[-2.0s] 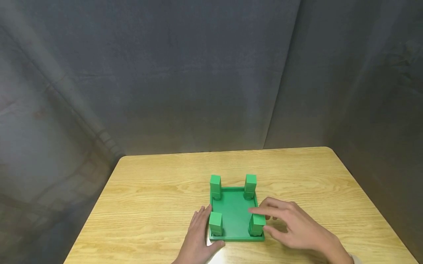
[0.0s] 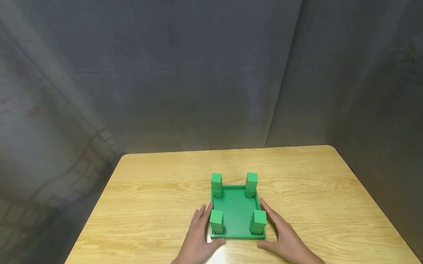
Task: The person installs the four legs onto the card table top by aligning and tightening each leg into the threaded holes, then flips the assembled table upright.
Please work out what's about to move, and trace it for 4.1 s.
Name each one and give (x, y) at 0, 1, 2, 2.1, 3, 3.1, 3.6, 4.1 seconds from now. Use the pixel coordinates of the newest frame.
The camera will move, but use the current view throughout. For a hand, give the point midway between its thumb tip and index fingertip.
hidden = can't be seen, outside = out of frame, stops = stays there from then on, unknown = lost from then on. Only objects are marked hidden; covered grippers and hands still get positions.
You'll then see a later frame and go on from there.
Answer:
green square table top with attached legs: (237, 212) (236, 210) (247, 208) (246, 209) (247, 207) (247, 207) (249, 208) (247, 201)
green block table leg: (258, 221) (258, 217) (275, 200) (272, 197) (264, 173) (263, 171) hidden hidden
left hand: (221, 222) (221, 221) (217, 211) (216, 211) (213, 208) (210, 204) (211, 189) (214, 185)
right hand: (261, 223) (259, 225) (280, 215) (283, 212) (286, 201) (286, 200) (289, 187) (282, 184)

